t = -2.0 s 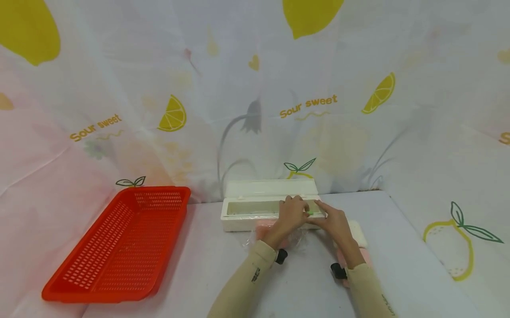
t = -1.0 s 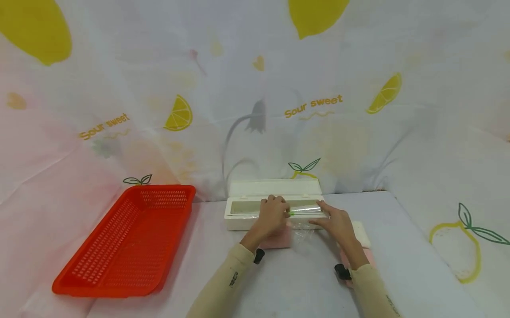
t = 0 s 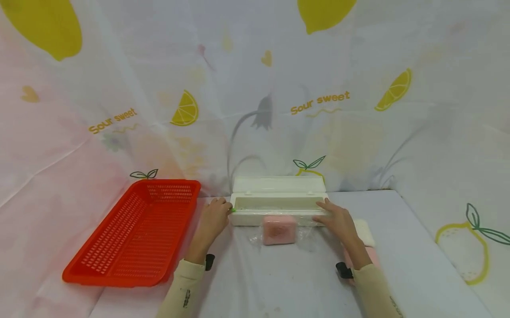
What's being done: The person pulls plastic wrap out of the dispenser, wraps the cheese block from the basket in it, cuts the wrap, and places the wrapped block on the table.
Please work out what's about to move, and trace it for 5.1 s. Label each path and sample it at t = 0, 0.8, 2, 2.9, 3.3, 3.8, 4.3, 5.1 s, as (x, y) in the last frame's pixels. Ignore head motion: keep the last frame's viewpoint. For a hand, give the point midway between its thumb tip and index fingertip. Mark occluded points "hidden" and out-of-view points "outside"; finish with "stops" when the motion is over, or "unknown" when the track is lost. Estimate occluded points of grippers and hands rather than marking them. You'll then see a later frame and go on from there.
pink block in clear plastic wrap: (279, 231) (279, 231) (279, 231) (280, 233) (280, 234) (279, 238) (279, 258) (277, 276)
left hand: (226, 211) (239, 216) (257, 230) (259, 236) (258, 237) (259, 229) (268, 234) (273, 243)
right hand: (313, 211) (312, 216) (303, 223) (293, 237) (294, 240) (294, 250) (292, 281) (279, 306)

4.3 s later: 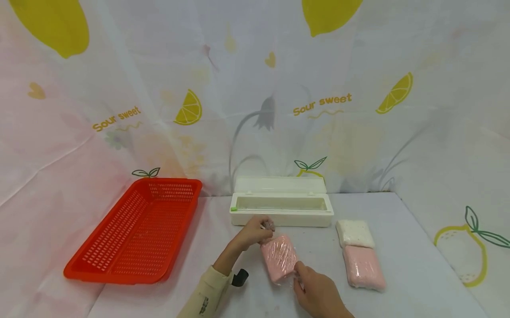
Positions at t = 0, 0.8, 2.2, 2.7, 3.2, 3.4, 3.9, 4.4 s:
pink block in clear plastic wrap: (280, 257) (278, 275) (280, 273) (280, 277) (280, 279) (278, 280) (280, 281) (279, 270)
left hand: (268, 234) (273, 243) (272, 303) (269, 285) (270, 277) (268, 275) (277, 280) (288, 290)
right hand: (292, 280) (279, 305) (276, 308) (277, 295) (277, 281) (277, 279) (283, 271) (305, 251)

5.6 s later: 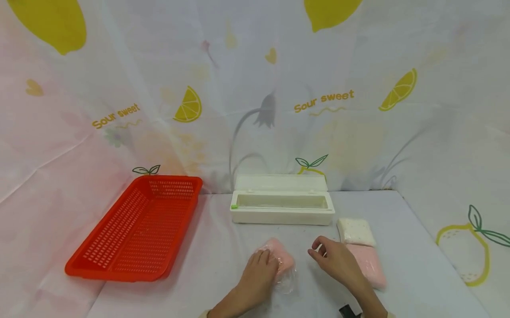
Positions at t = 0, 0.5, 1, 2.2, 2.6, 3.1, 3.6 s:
left hand: (268, 272) (267, 272) (267, 280) (272, 261) (274, 269) (273, 275) (268, 255)
right hand: (307, 254) (297, 266) (282, 289) (274, 262) (273, 271) (280, 278) (283, 260)

